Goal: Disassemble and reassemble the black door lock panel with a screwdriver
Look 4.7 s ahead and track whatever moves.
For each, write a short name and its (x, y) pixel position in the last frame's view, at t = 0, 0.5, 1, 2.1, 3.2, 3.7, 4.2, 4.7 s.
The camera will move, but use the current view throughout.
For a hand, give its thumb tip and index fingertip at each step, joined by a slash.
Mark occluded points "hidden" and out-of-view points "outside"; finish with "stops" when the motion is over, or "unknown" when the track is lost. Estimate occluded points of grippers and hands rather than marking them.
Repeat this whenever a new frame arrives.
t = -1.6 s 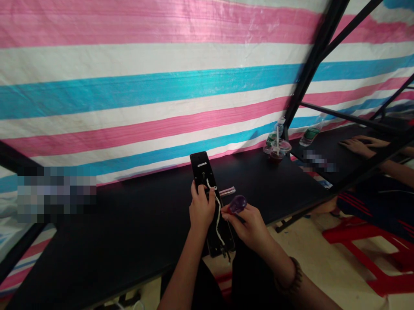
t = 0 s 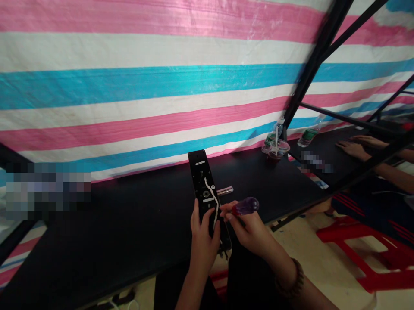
purple-handled screwdriver: (241, 208) (242, 200) (240, 209) (243, 202) (236, 206) (229, 216) (222, 224) (253, 202)
left hand: (216, 221)/(216, 209) (213, 223)/(219, 213) (218, 220)/(221, 215) (218, 219)/(221, 214) (220, 217)/(223, 213) (217, 219)/(221, 211) (217, 219)/(221, 211) (217, 221)/(221, 220)
right hand: (227, 215)/(219, 213) (232, 210)/(224, 212) (229, 216)/(221, 219) (231, 211)/(221, 210) (225, 214)/(220, 219) (223, 218)/(216, 218) (231, 211)/(222, 211) (237, 208)/(228, 215)

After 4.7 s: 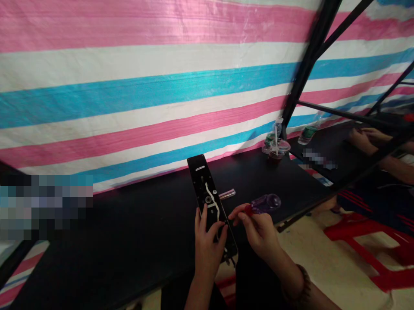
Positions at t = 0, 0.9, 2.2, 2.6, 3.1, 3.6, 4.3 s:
purple-handled screwdriver: (257, 207) (255, 210) (235, 207) (237, 207) (245, 204) (256, 202) (249, 217)
left hand: (221, 227)/(225, 225) (222, 226)/(224, 224) (217, 224)/(215, 210) (212, 199)/(211, 192) (214, 193)/(209, 193) (215, 190)/(209, 193) (220, 193)/(209, 192)
right hand: (241, 214)/(232, 221) (239, 216)/(231, 224) (232, 218)/(223, 221) (227, 217)/(226, 217) (233, 215)/(228, 218) (240, 212)/(234, 214) (237, 221)/(228, 221)

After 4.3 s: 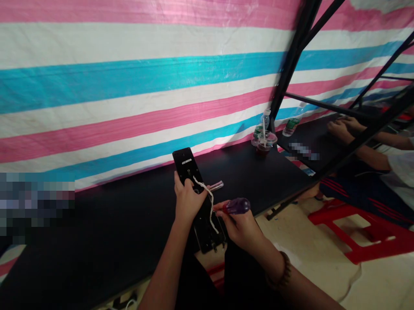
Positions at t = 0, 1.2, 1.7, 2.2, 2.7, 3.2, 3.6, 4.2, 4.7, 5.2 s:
purple-handled screwdriver: (232, 208) (227, 202) (221, 198) (230, 196) (228, 201) (233, 197) (234, 196) (232, 206) (243, 202) (224, 184)
left hand: (206, 186)/(195, 186) (208, 186)/(196, 184) (206, 186)/(198, 186) (207, 186)/(197, 183) (195, 190)/(190, 184) (209, 218)/(205, 213) (210, 228)/(209, 233) (216, 230)/(214, 230) (208, 225)/(213, 228) (206, 223)/(210, 224)
right hand: (220, 212)/(212, 213) (220, 212)/(209, 216) (215, 209)/(210, 214) (221, 207)/(212, 211) (220, 210)/(212, 214) (223, 207)/(214, 212) (223, 207)/(215, 211) (223, 213)/(214, 216) (225, 210)/(216, 211) (216, 199)/(210, 203)

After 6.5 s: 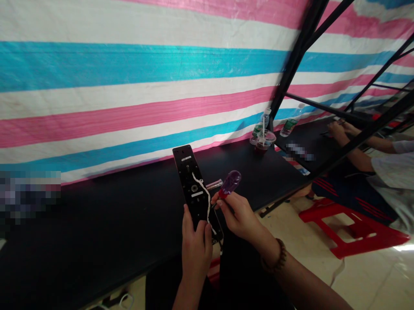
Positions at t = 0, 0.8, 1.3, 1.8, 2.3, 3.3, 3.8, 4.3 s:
purple-handled screwdriver: (227, 188) (219, 211) (227, 201) (223, 194) (231, 192) (240, 202) (242, 204) (242, 206)
right hand: (220, 201)/(212, 205) (215, 213)/(208, 219) (215, 211)/(209, 209) (218, 206)/(210, 209) (223, 207)/(215, 208) (226, 209)/(217, 211) stops

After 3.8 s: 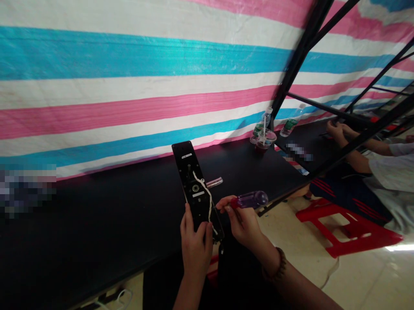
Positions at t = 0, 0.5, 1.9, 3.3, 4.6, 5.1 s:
purple-handled screwdriver: (243, 201) (242, 204) (233, 199) (238, 202) (253, 201) (244, 208)
left hand: (208, 226)/(211, 228) (209, 225)/(211, 228) (207, 225)/(211, 228) (208, 226)/(212, 227) (203, 179)/(194, 183) (206, 178)/(196, 186)

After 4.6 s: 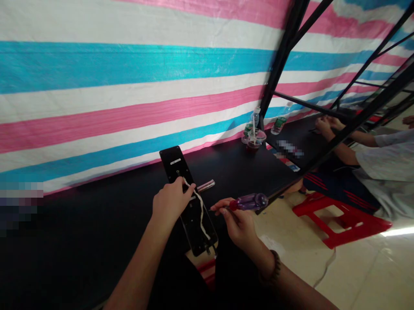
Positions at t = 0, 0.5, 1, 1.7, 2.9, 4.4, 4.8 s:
purple-handled screwdriver: (243, 203) (234, 211) (224, 210) (228, 211) (228, 203) (233, 215) (217, 224)
left hand: (193, 184)/(185, 188) (196, 183)/(188, 191) (200, 181)/(187, 196) (197, 181)/(187, 195) stops
right hand: (221, 209)/(213, 212) (218, 214)/(209, 215) (210, 213)/(203, 210) (208, 213)/(206, 211) (215, 213)/(205, 214) (216, 219)/(206, 220) (207, 221)/(201, 220)

